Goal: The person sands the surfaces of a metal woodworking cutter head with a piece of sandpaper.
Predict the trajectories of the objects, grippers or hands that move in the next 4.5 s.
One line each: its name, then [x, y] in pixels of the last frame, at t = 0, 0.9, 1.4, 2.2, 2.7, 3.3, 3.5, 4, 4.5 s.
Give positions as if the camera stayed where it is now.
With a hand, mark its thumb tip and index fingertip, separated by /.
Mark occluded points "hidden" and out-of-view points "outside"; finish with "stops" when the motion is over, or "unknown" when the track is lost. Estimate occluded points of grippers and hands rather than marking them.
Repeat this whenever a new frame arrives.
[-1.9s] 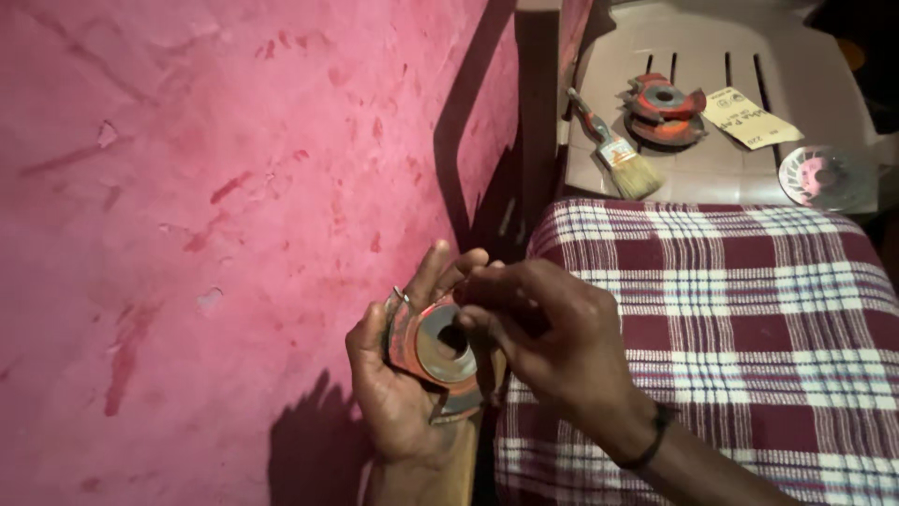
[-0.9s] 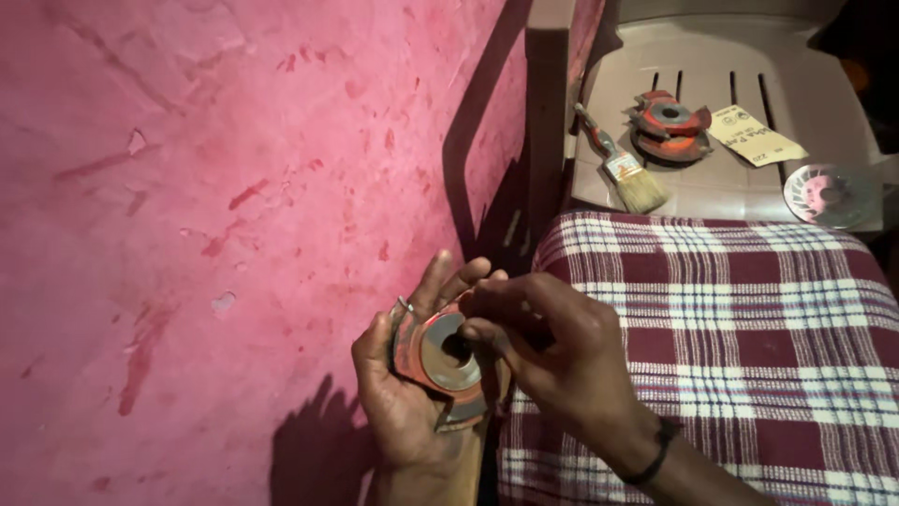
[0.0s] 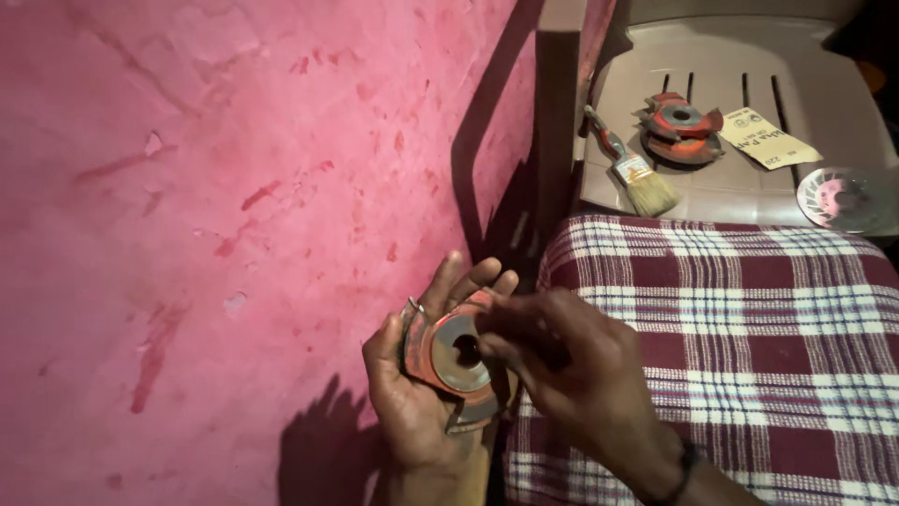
small folded brown sandpaper piece: [520, 339] [517, 338] [512, 334] [508, 368] [516, 337] [515, 333] [507, 362] [510, 361] [502, 358]
left hand: [391, 314]/[459, 258] [384, 312]/[453, 255] [382, 322]/[444, 258] [377, 322]/[440, 254] [379, 324]/[440, 259] [383, 321]/[444, 259] stops
right hand: [484, 341]/[497, 307] [480, 345]/[492, 311] [483, 349]/[497, 319] [479, 367]/[488, 338] [482, 354]/[495, 325] [484, 346]/[493, 314] [477, 364]/[484, 333] [477, 371]/[480, 334] [468, 372]/[475, 331]

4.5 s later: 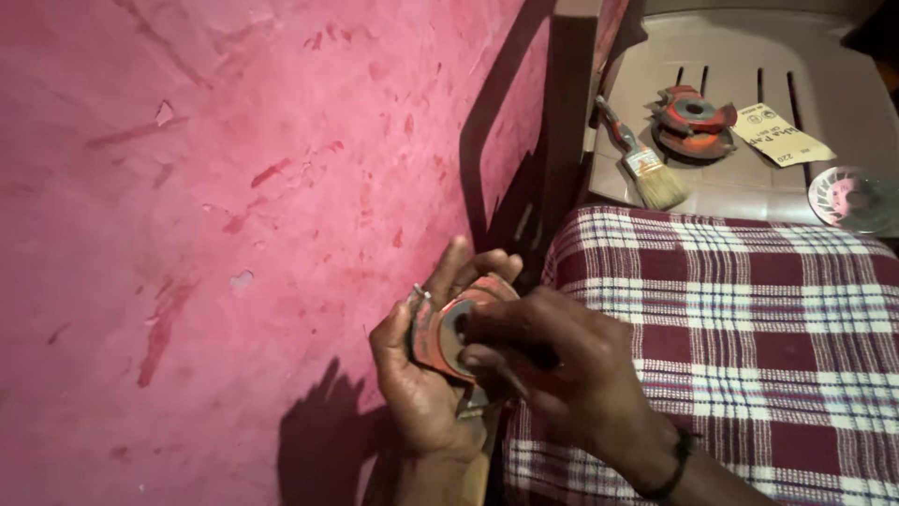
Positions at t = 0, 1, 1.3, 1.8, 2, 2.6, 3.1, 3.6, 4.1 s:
small folded brown sandpaper piece: [511, 349] [509, 347] [521, 361] [494, 347] [517, 365] [502, 352] [521, 367] [495, 344] [497, 352]
right hand: [476, 362]/[485, 320] [476, 360]/[483, 316] [480, 364]/[479, 323] [467, 358]/[472, 316] [478, 370]/[478, 330] [478, 363]/[478, 324] [480, 368]/[480, 333] [464, 357]/[467, 320] [469, 355]/[465, 323]

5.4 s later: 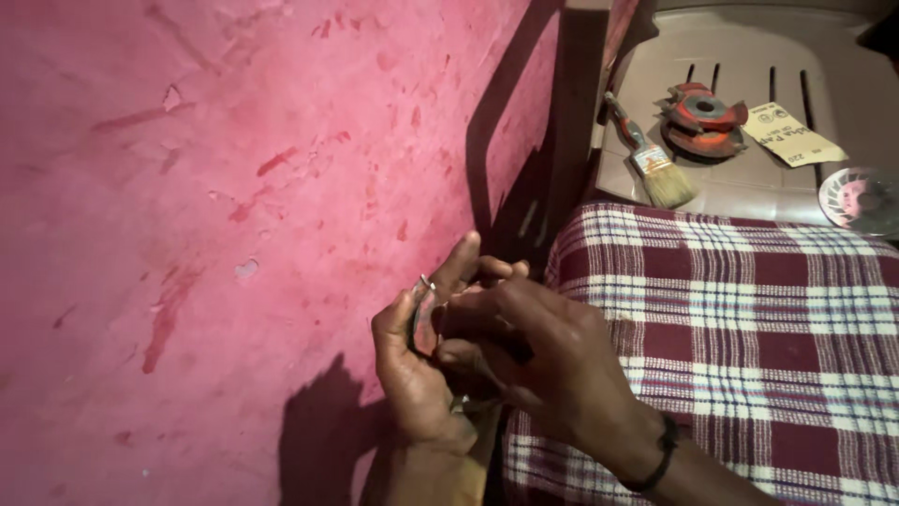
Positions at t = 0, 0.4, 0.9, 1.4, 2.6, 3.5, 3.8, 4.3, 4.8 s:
red metal three-wing cutter head: [431, 335] [434, 332] [462, 336] [430, 332] [445, 334] [446, 329] [458, 340] [423, 339] [447, 346]
small folded brown sandpaper piece: [486, 342] [492, 341] [513, 360] [487, 345] [497, 354] [497, 346] [512, 356] [478, 342] [539, 307]
left hand: [403, 293]/[477, 241] [401, 293]/[473, 239] [398, 294]/[473, 238] [402, 295]/[475, 243] [391, 296]/[464, 241] [397, 297]/[473, 242] [395, 302]/[469, 245] [399, 306]/[470, 251] [368, 335]/[417, 248]
right hand: [468, 357]/[472, 314] [473, 355]/[471, 320] [468, 363]/[479, 323] [465, 359]/[472, 318] [460, 367]/[470, 326] [465, 364]/[474, 315] [469, 368]/[480, 325] [457, 357]/[461, 315] [533, 315]/[522, 277]

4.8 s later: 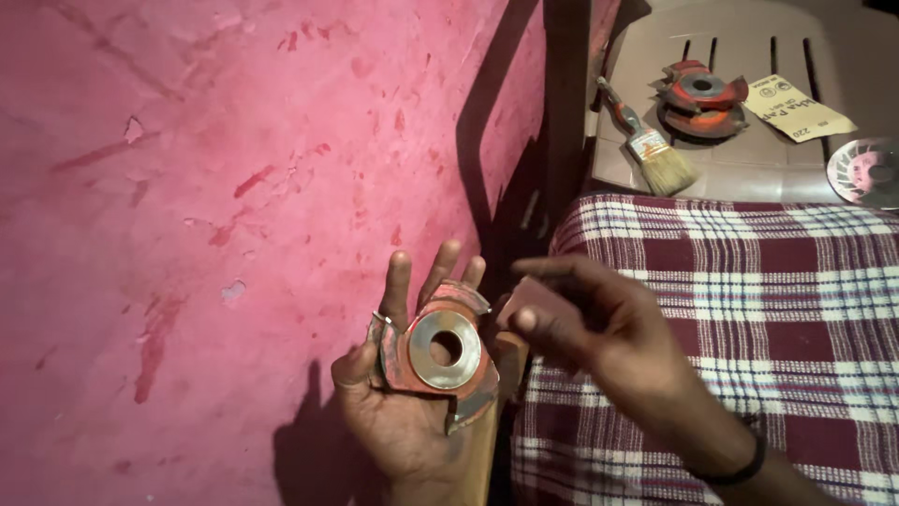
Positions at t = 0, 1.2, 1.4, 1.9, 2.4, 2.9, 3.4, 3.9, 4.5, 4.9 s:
small folded brown sandpaper piece: [537, 305] [504, 373] [517, 346] [515, 336] [507, 350] [493, 370] [506, 356] [501, 341] [508, 346] [548, 304]
left hand: [360, 345]/[408, 251] [386, 360]/[437, 276] [390, 360]/[438, 277] [390, 358]/[438, 277] [390, 358]/[441, 278] [386, 355]/[436, 278] stops
right hand: [531, 314]/[518, 274] [483, 373]/[492, 349] [490, 369]/[503, 353] [490, 363]/[504, 345] [488, 366]/[499, 348] [479, 372]/[492, 359] [479, 370]/[497, 360] [486, 369]/[502, 360] [484, 372]/[499, 355] [533, 324]/[526, 294]

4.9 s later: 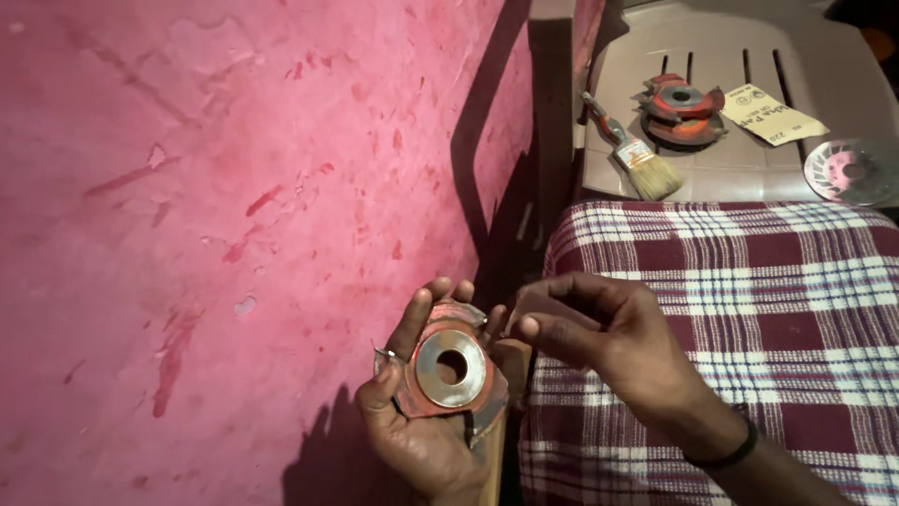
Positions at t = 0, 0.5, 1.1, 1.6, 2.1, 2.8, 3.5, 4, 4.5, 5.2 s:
small folded brown sandpaper piece: [541, 306] [508, 336] [511, 335] [512, 359] [502, 381] [504, 332] [507, 380] [510, 368] [504, 340] [502, 353]
right hand: [527, 326]/[519, 298] [498, 353]/[486, 308] [490, 359]/[485, 324] [484, 365]/[490, 335] [475, 369]/[482, 338] [481, 361]/[492, 331] [478, 369]/[488, 340] [479, 374]/[488, 345] [481, 360]/[490, 332] [474, 368]/[482, 341]

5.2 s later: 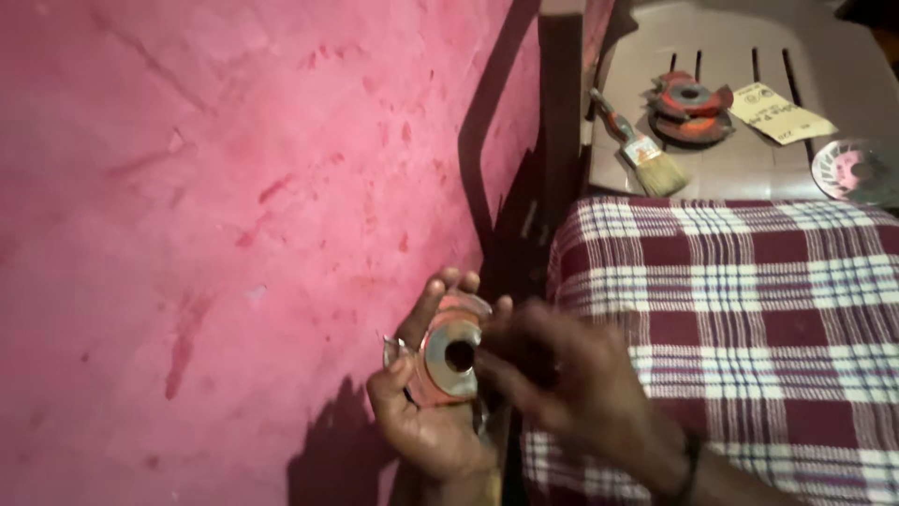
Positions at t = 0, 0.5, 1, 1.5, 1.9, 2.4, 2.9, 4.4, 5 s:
small folded brown sandpaper piece: [513, 351] [508, 374] [515, 377] [519, 374] [521, 337] [524, 362] [518, 374] [517, 381] [525, 348]

